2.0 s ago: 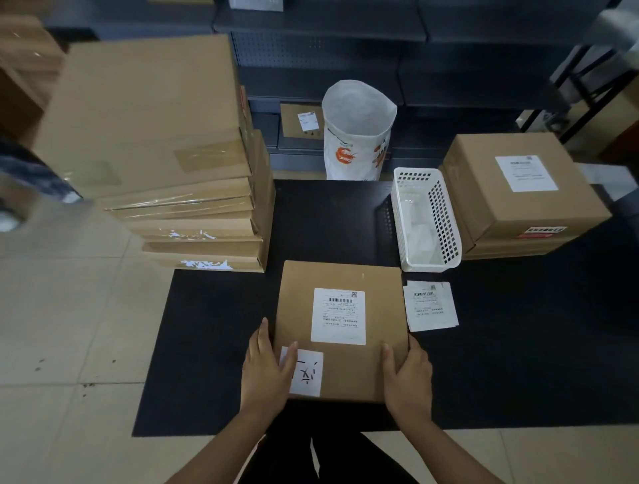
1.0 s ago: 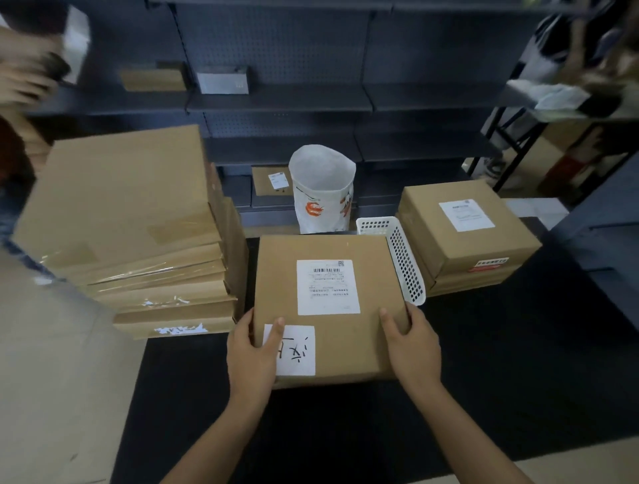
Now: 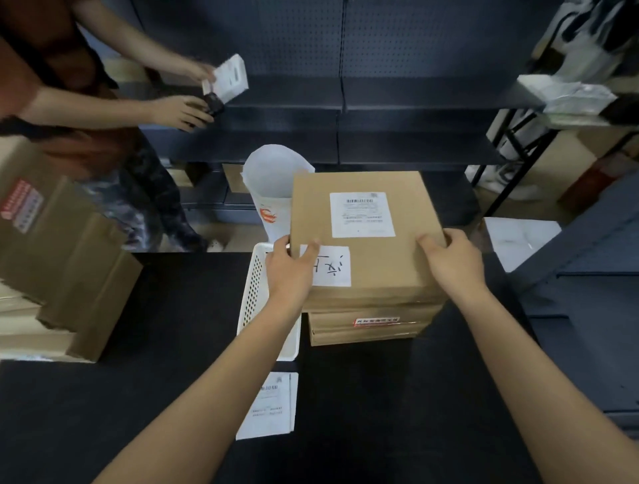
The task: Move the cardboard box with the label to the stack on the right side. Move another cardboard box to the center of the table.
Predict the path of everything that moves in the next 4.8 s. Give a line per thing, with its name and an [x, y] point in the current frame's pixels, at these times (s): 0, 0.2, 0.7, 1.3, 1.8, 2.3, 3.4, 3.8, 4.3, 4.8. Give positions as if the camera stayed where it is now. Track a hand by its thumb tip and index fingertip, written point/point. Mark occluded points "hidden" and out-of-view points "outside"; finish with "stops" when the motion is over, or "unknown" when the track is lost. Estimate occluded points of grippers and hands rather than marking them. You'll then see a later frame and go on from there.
cardboard box with shipping label and handwritten sticker: [367, 237] [367, 242] [369, 243] [393, 234] stops
plain cardboard box: [20, 205] [20, 205] [20, 205] [20, 205] [20, 205] [20, 205] [37, 208] [41, 216] [122, 259] [150, 381]
left hand: [320, 235]/[302, 235] [328, 238]/[307, 239] [332, 238]/[315, 241] [250, 282]/[247, 279] [121, 317]/[126, 307] outside/[10, 317] outside outside outside [21, 437]/[17, 411]
right hand: [424, 229]/[439, 227] [419, 232]/[437, 230] [422, 232]/[439, 229] [374, 265]/[382, 249] [201, 311]/[206, 296] [75, 335]/[89, 317] outside outside [90, 312]/[108, 302] [157, 429]/[181, 414]

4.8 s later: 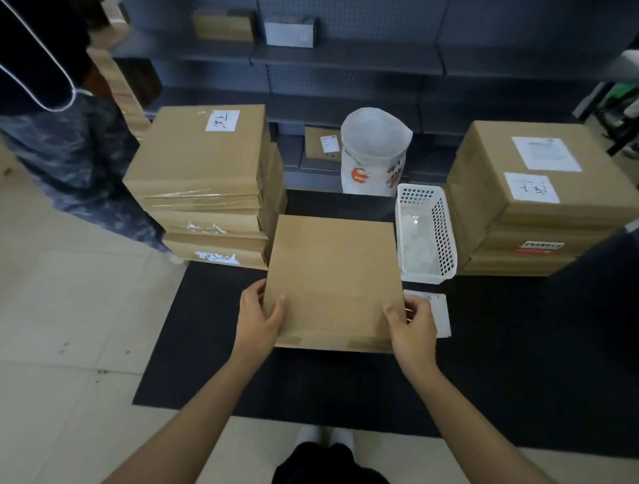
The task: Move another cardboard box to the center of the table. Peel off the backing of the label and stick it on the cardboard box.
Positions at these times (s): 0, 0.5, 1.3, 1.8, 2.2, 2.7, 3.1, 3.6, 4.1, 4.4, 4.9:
plain cardboard box: [334, 282] [325, 309] stops
white printed shipping label: [434, 314] [434, 314] [434, 314] [428, 313] [428, 314] [432, 314] [450, 283] [364, 252] [314, 239] [313, 241] [322, 245]
left hand: [285, 295]/[267, 281] [284, 327]/[267, 311] [390, 300]/[393, 284] [417, 310]/[406, 296] [414, 315]/[405, 299] [416, 322]/[407, 305] [449, 287]/[442, 269] [374, 267]/[371, 242] [307, 262]/[318, 245] [302, 254]/[312, 240] [311, 270]/[322, 242]
right hand: [387, 302]/[399, 295] [369, 335]/[383, 327] [429, 321]/[432, 302] [439, 314]/[438, 304] [439, 313]/[442, 309] [447, 307]/[451, 308] [457, 275]/[459, 276] [375, 239]/[359, 245] [312, 246]/[306, 250] [309, 253]/[304, 255] [320, 253]/[311, 254]

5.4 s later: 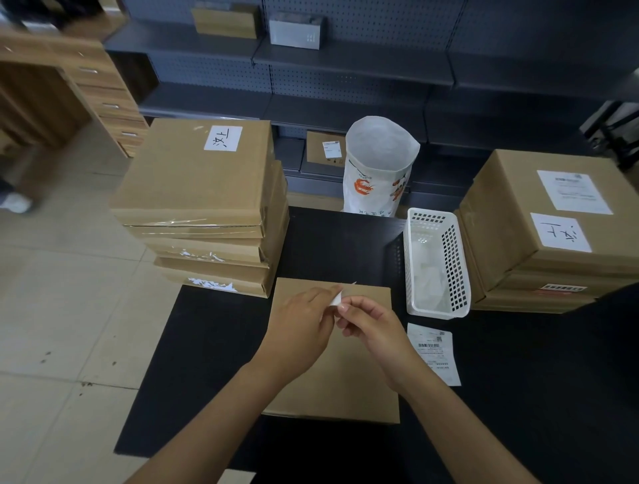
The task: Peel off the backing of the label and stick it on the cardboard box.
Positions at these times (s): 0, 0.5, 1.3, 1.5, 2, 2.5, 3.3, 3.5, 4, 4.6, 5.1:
white printed shipping label: [337, 298] [353, 295] [342, 317] [343, 324] [345, 322] [357, 294] [351, 306] [357, 303] [351, 310] [356, 314] [350, 325]
left hand: [333, 301]/[341, 274] [338, 304]/[351, 286] [337, 309]/[353, 311] [339, 312]/[355, 306] [333, 304]/[355, 319] [343, 304]/[354, 290] [342, 323]/[355, 291] [343, 323]/[356, 291] [343, 317]/[348, 307] [344, 325]/[347, 329] [344, 320]/[350, 322]
right hand: [339, 306]/[329, 307] [339, 305]/[332, 306] [336, 313]/[332, 320] [344, 312]/[334, 320] [351, 312]/[343, 321] [344, 307]/[341, 307] [348, 310]/[344, 316] [348, 312]/[342, 319] [348, 313]/[340, 324] [345, 327]/[343, 333] [350, 323]/[346, 325]

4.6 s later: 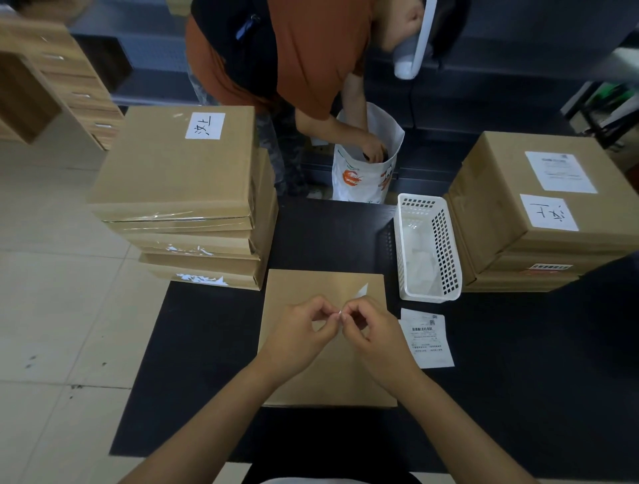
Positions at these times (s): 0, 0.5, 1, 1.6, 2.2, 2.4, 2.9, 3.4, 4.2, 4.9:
white printed shipping label: [351, 302] [346, 314] [353, 305] [345, 322] [345, 316] [347, 325] [341, 304] [334, 302] [386, 257] [416, 267]
translucent label backing sheet: hidden hidden hidden hidden hidden hidden [350, 304] [340, 318] [423, 299] [425, 259]
left hand: [341, 314]/[343, 318] [340, 309]/[346, 310] [342, 312]/[349, 308] [343, 314]/[351, 310] [339, 313]/[345, 315] [339, 315]/[345, 315] [320, 305]/[325, 313] [328, 301]/[334, 306] [361, 257]/[368, 254] [398, 274]/[406, 272]
right hand: [341, 316]/[339, 322] [346, 312]/[342, 314] [346, 312]/[344, 315] [345, 313]/[343, 318] [340, 318]/[340, 324] [341, 315]/[339, 323] [348, 316]/[347, 323] [343, 302]/[341, 304] [449, 305]/[446, 301] [434, 272]/[428, 270]

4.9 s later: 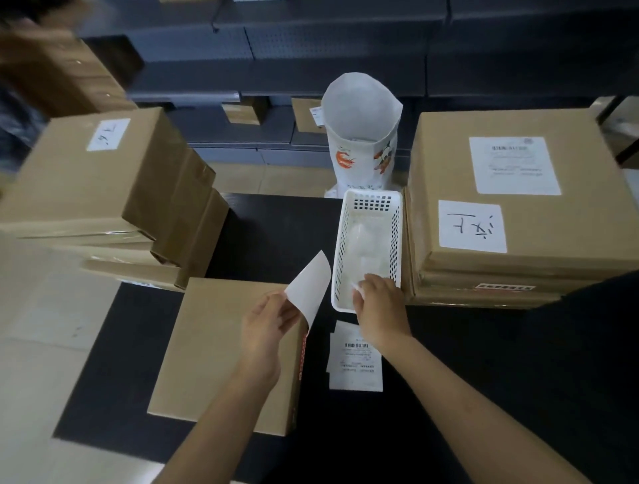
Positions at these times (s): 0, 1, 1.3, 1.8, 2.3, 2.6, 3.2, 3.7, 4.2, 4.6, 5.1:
white printed shipping label: [310, 287] [199, 293] [185, 317] [206, 340] [196, 346] [198, 346] [211, 338] [218, 340] [220, 342] [221, 345] [225, 339]
left hand: [283, 296]/[296, 294] [158, 297]/[161, 291] [147, 313]/[155, 319] [186, 333]/[181, 340] [180, 340]/[179, 351] [183, 341]/[180, 353] [180, 331]/[187, 338] [183, 336]/[183, 344] [189, 339]/[185, 346] [195, 341]/[187, 347] [213, 340]/[222, 318]
right hand: [356, 287]/[358, 282] [225, 286]/[224, 286] [203, 315]/[207, 313] [239, 343]/[232, 343] [247, 335]/[250, 332] [234, 333]/[246, 333] [230, 329]/[237, 346] [247, 334]/[242, 346] [249, 336]/[247, 348] [245, 339]/[248, 348] [220, 345]/[235, 311]

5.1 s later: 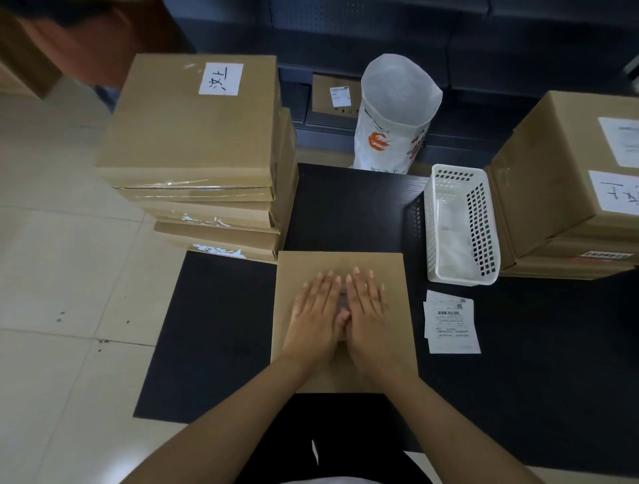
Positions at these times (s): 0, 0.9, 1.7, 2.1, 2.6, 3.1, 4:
left hand: [342, 304]/[333, 284] [337, 314]/[328, 285] [342, 348]/[339, 312] [324, 334]/[312, 308] [350, 366]/[338, 322] [317, 346]/[298, 319] [300, 328]/[276, 307]
right hand: [345, 309]/[350, 277] [338, 319]/[341, 285] [341, 332]/[344, 301] [349, 334]/[359, 307] [343, 355]/[348, 320] [344, 357]/[374, 320] [390, 332]/[401, 323]

